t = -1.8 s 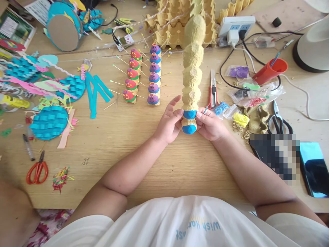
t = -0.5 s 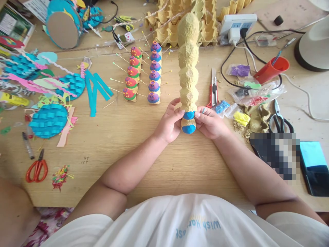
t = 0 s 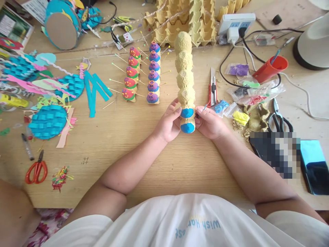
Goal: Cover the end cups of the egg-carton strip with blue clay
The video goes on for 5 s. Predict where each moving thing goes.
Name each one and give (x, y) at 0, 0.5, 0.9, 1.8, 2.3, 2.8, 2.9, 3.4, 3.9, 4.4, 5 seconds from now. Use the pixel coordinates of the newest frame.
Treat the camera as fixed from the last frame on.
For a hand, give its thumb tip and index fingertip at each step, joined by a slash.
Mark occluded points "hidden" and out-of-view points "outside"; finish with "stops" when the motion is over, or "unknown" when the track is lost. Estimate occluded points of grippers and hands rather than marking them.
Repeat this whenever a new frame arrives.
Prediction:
yellow egg-carton strip with blue clay: (186, 86) (185, 87) (187, 90) (187, 92) (187, 93) (186, 95) (185, 95) (181, 94) (183, 94) stops
thin blue sculpting tool: (204, 109) (204, 109) (205, 108) (205, 109) (202, 111) (200, 112) (198, 114) (199, 113) (202, 112) (201, 115) (200, 119)
left hand: (183, 105)/(181, 95) (185, 104)/(183, 98) (182, 104)/(182, 98) (182, 104)/(179, 96) (187, 107)/(175, 92) (176, 102)/(183, 102) (177, 104)/(184, 104) (184, 108)/(183, 105) (182, 110)/(181, 104) (181, 109)/(179, 100) (177, 108)/(177, 99)
right hand: (196, 108)/(197, 117) (194, 109)/(196, 115) (194, 108)/(196, 115) (193, 109)/(195, 114) (190, 108)/(192, 115) (190, 105)/(195, 118) (191, 107)/(194, 118) (192, 107)/(193, 116) (194, 106)/(195, 111) (201, 113)/(198, 115) (229, 108)/(213, 101)

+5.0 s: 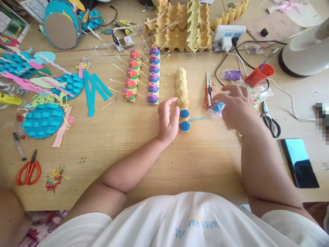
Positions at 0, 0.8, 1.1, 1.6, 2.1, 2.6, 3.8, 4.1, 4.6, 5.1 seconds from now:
clear bag of blue clay: (217, 108) (215, 107) (195, 108) (195, 113) stops
left hand: (177, 108)/(176, 100) (183, 110)/(181, 104) (185, 111)/(185, 110) (184, 112)/(184, 110) (184, 114)/(185, 112) (188, 116)/(186, 113) (188, 115)/(189, 111) (188, 117)/(189, 110) (189, 118)/(190, 113) (191, 117)/(186, 110)
right hand: (223, 109)/(209, 103) (212, 110)/(213, 106) (194, 113)/(191, 99) (183, 125)/(187, 104) (186, 124)/(189, 102) (186, 120)/(189, 102) (186, 120)/(189, 101) (186, 120)/(189, 101) (186, 120)/(189, 102) (192, 116)/(189, 100)

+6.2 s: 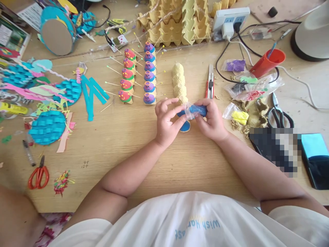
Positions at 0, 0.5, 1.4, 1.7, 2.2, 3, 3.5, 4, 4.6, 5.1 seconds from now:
clear bag of blue clay: (196, 110) (193, 115) (199, 107) (196, 108) (195, 110) (195, 113) (194, 118) (204, 105) (205, 108) (209, 108)
small piece of blue clay: hidden hidden (172, 107) (188, 116) (190, 119) (190, 119) (192, 121) (173, 107) (175, 105) (180, 107)
left hand: (187, 115)/(186, 107) (188, 116)/(186, 110) (171, 109)/(170, 103) (190, 118)/(187, 112) (192, 120)/(187, 118) (193, 122)/(185, 120) (195, 124)/(186, 124) (176, 109)/(175, 102) (173, 104)/(177, 102) (179, 106)/(179, 100)
right hand: (193, 114)/(192, 106) (190, 117)/(190, 116) (194, 112)/(196, 101) (193, 114)/(194, 101) (192, 117)/(190, 104) (191, 116)/(189, 115) (194, 112)/(194, 116) (206, 99)/(204, 101) (209, 97)/(209, 98) (190, 112)/(190, 104)

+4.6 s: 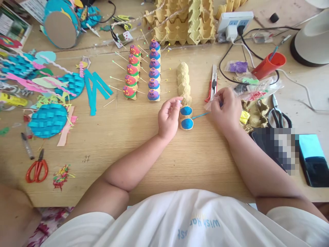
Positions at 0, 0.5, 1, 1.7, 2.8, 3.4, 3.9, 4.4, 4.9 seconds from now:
clear bag of blue clay: (209, 106) (214, 105) (223, 103) stops
small piece of blue clay: (180, 102) (185, 104) (189, 113) hidden (188, 107) (192, 108) (192, 108) (191, 108) (194, 110)
left hand: (179, 100)/(182, 100) (184, 103)/(184, 98) (187, 111)/(188, 99) (173, 100)/(175, 97) (188, 107)/(187, 106) (192, 110)/(192, 106) (192, 111)/(193, 106) (192, 111)/(192, 104) (196, 116)/(190, 99)
right hand: (212, 96)/(212, 97) (194, 110)/(194, 102) (188, 118)/(184, 115) (210, 97)/(203, 110) (190, 104)/(188, 114) (194, 103)/(196, 116) stops

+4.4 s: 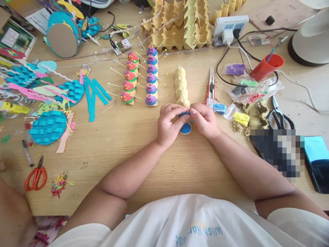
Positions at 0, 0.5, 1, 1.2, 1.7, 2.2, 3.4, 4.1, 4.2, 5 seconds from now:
left hand: (189, 115)/(188, 108) (193, 120)/(187, 103) (192, 117)/(191, 111) (191, 117)/(189, 115) (192, 118)/(185, 103) (195, 123)/(185, 104) (188, 114)/(186, 108) (187, 113)/(187, 106) (187, 113)/(187, 108) (184, 110)/(184, 110)
right hand: (189, 108)/(194, 121) (191, 107)/(194, 121) (190, 109)/(195, 122) (189, 110)/(194, 123) (189, 109)/(195, 122) (192, 107)/(192, 119) (190, 106)/(188, 116) stops

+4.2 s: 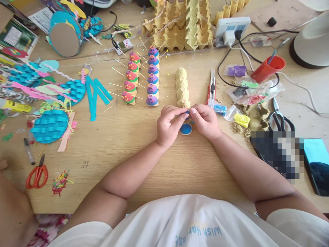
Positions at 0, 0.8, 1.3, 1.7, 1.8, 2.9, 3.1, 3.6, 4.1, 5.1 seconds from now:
small piece of blue clay: (188, 113) (188, 111) (187, 111) (188, 112) (188, 112) (187, 111) (186, 111) (185, 111) (186, 104) (183, 109)
left hand: (188, 114)/(188, 109) (185, 111)/(185, 111) (184, 110)/(185, 109) (187, 112)/(187, 109) (185, 110)/(186, 110) (185, 110)/(185, 109) (183, 109)/(183, 112) (182, 107)/(182, 110) (175, 106)/(174, 98) (177, 104)/(172, 98)
right hand: (189, 109)/(189, 119) (188, 110)/(189, 117) (188, 109)/(190, 118) (189, 107)/(189, 120) (191, 105)/(189, 119) (187, 109)/(188, 116) (187, 109)/(189, 120) (186, 109)/(188, 117) (187, 104)/(188, 107) (185, 109)/(187, 114)

